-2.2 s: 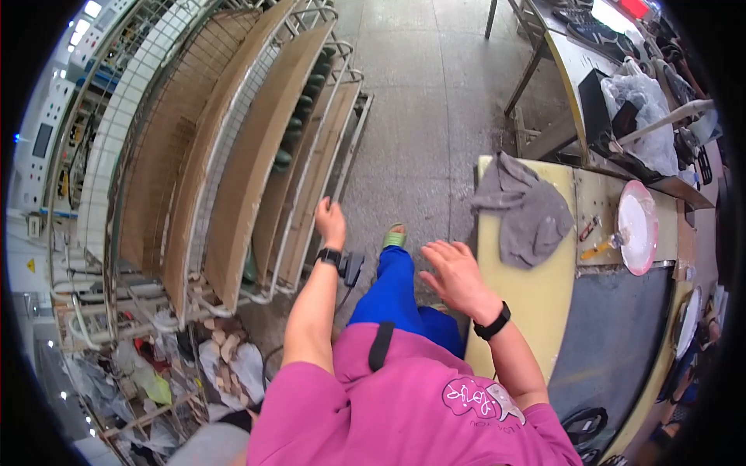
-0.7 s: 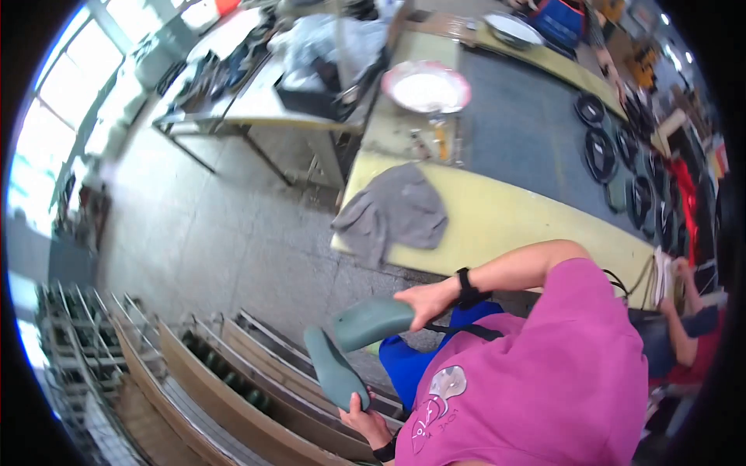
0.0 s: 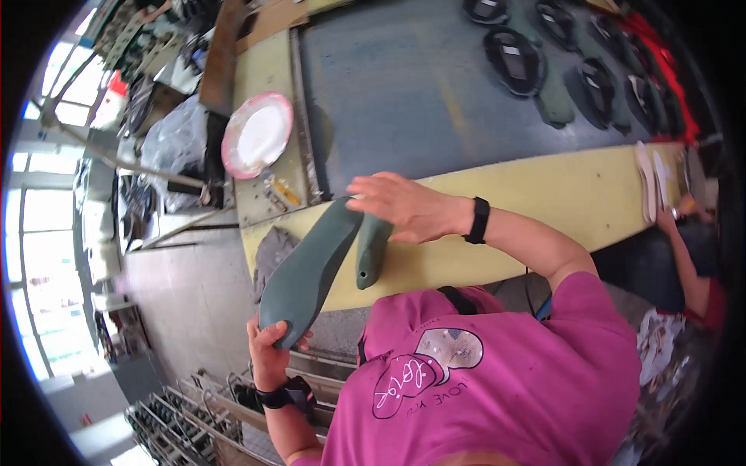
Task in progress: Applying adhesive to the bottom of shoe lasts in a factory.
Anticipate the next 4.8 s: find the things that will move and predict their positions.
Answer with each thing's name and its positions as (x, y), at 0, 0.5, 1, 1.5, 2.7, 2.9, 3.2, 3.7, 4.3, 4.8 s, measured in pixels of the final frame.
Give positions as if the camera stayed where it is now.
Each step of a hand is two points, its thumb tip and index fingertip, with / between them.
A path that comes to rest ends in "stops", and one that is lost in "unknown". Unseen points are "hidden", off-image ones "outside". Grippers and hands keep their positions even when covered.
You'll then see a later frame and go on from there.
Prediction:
green shoe last: (308, 273) (374, 228) (383, 218) stops
green shoe last: (372, 247) (444, 221) (434, 222) (434, 222) (434, 222) (434, 222) (434, 222) (434, 222) (434, 222) (451, 228)
green shoe last: hidden hidden hidden hidden (331, 412) (328, 404) (318, 376) (469, 213) (502, 195) (502, 195)
green shoe last: hidden hidden hidden hidden hidden hidden (381, 420) (283, 348) (401, 206) (396, 239)
left hand: (281, 323)/(293, 306) (376, 263)/(355, 246) (346, 316)/(340, 312) (410, 414)/(418, 421) (392, 385)/(402, 387) (388, 389)/(398, 391) (385, 421)/(389, 424) (288, 397)/(281, 384) (346, 222)/(344, 202) (379, 213)/(380, 198)
right hand: (392, 224)/(354, 198) (453, 231)/(441, 234) (447, 192)/(448, 200) (321, 377)/(320, 374) (333, 404)/(329, 400) (328, 392)/(330, 384) (328, 357)/(326, 347) (489, 170)/(482, 166) (477, 196)/(460, 179) (453, 221)/(442, 223)

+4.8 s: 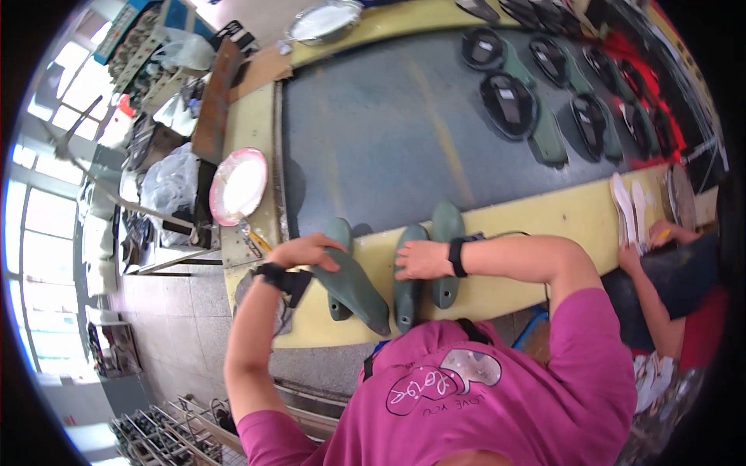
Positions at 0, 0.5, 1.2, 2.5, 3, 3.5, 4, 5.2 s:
green shoe last: (338, 250) (346, 249) (337, 279) (446, 117) (449, 100) (462, 87) stops
green shoe last: (351, 289) (387, 281) (387, 281) (387, 281) (385, 270) (371, 280) (373, 257) (504, 147)
yellow-handled glue brush: (254, 238) (254, 238) (269, 216) (506, 163) (452, 125) (468, 123) (432, 203) (518, 210)
left hand: (336, 266)/(341, 251) (363, 280)/(347, 251) (346, 274)/(331, 265) (446, 118)/(431, 110) (385, 255)/(369, 233) (374, 292)/(355, 272) (376, 266)/(375, 235) (472, 165)/(458, 165)
right hand: (412, 273)/(403, 274) (348, 213)/(345, 212) (277, 228)/(280, 222) (495, 190)/(499, 179) (459, 142)/(455, 138) (472, 144)/(470, 136) (427, 215)/(425, 209) (505, 230)/(505, 223)

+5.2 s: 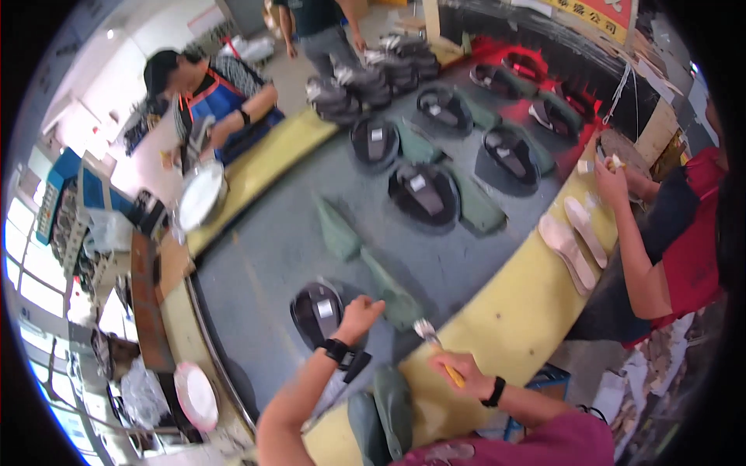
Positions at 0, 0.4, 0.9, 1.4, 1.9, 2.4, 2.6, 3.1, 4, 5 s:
green shoe last: (367, 425) (363, 404) (357, 434) (310, 430) (294, 355) (281, 299) (273, 282) (271, 270) stops
green shoe last: (394, 410) (394, 410) (394, 410) (394, 410) (394, 410) (394, 410) (394, 410) (394, 410) (342, 431) (328, 353)
yellow-handled glue brush: (439, 352) (411, 390) (378, 413) (325, 402) (376, 379) (369, 372) (370, 370) (395, 386) (364, 402) (379, 371)
left hand: (382, 303)/(370, 304) (403, 429)/(381, 405) (361, 441)/(341, 416) (321, 425)/(308, 405) (294, 352)/(292, 339) (317, 328)/(285, 306) (310, 306)/(282, 286) (317, 371)/(294, 351) (350, 424)/(334, 400) (317, 341)/(305, 339)
right hand: (438, 367)/(434, 362) (410, 412)/(411, 399) (378, 436)/(378, 418) (329, 405)/(327, 402) (370, 386)/(365, 382) (377, 383)/(374, 380) (379, 383)/(375, 380) (403, 393)/(398, 391) (367, 406)/(363, 403) (385, 378)/(382, 378)

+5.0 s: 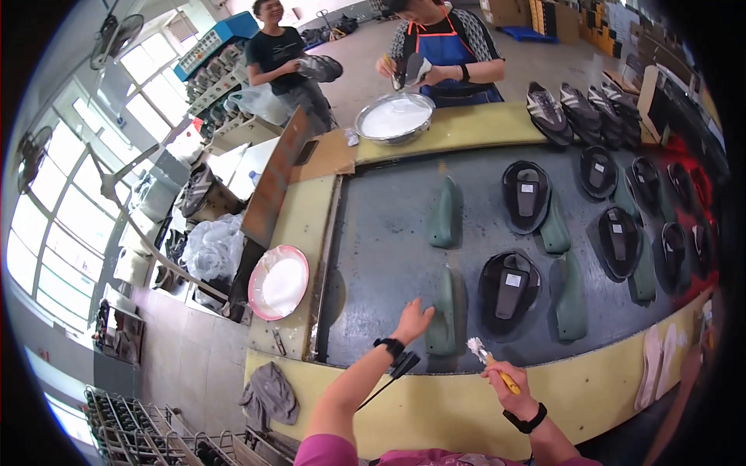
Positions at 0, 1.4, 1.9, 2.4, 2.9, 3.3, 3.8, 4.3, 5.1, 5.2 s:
green shoe last: hidden hidden hidden hidden (245, 442) (345, 407) (339, 409) (363, 396) hidden hidden
green shoe last: hidden hidden hidden outside outside (251, 443) (370, 435) (480, 402) hidden hidden
yellow-handled glue brush: (494, 365) (278, 331) stops
left hand: (431, 308)/(418, 300) outside outside outside outside (241, 464)/(244, 447) (350, 430)/(364, 412) (373, 416)/(368, 395) outside outside
right hand: (490, 374)/(488, 372) (240, 457)/(236, 451) outside outside (248, 434)/(252, 429) (343, 379)/(355, 374) (410, 448)/(409, 430) (482, 419)/(500, 407) outside outside

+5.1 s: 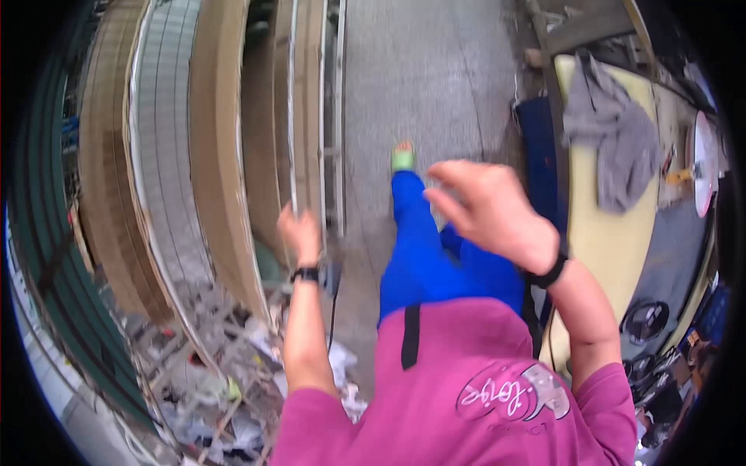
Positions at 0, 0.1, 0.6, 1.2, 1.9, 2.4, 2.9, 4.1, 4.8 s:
green shoe last: hidden hidden hidden (235, 48) (661, 369) (654, 387) (654, 387) (635, 295) (654, 252)
green shoe last: (268, 263) (270, 260) (276, 249) (283, 238) (606, 190) (643, 349) (594, 364) (598, 312) (598, 312)
left hand: (320, 209)/(306, 201) (272, 240)/(254, 244) (294, 252)/(284, 262) (289, 236)/(288, 239) (521, 208)/(511, 122) (644, 281)/(669, 300) (607, 320)/(621, 339) (599, 263)/(604, 227) (604, 239)/(607, 205)
right hand: (450, 200)/(453, 182) (360, 147)/(361, 134) (259, 54)/(250, 45) (294, 90)/(305, 86) (595, 312)/(608, 299) (620, 328)/(633, 313) (569, 364)/(571, 367) (613, 369)/(620, 373) (660, 172)/(660, 173)

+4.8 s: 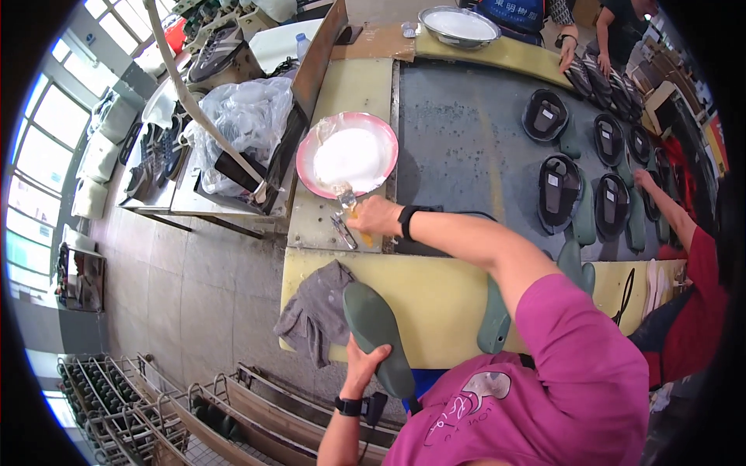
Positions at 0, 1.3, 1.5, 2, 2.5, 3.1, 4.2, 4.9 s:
green shoe last: (569, 262) (569, 262) (569, 262) (569, 262) (569, 262) (569, 262) (569, 262) (553, 274)
green shoe last: (378, 338) (497, 170) (485, 138) (496, 141) stops
green shoe last: (495, 317) (495, 317) (495, 317) (495, 317) (461, 286) (516, 282) (534, 211) (534, 211)
yellow-handled glue brush: (354, 214) (570, 272) (575, 271) (579, 271) (583, 286) (576, 247) (570, 291) (550, 284)
left hand: (388, 346)/(373, 324) (496, 167)/(480, 162) (487, 142)/(471, 137) (495, 258)/(487, 224) (457, 289)/(445, 258) (506, 286)/(504, 268) (480, 152)/(476, 153) (517, 286)/(511, 261)
right hand: (362, 223)/(363, 222) (556, 300)/(561, 286) (563, 298)/(568, 284) (566, 295)/(572, 285) (568, 300)/(570, 291) (565, 260)/(560, 257) (553, 314)/(560, 299) (525, 303)/(530, 287)

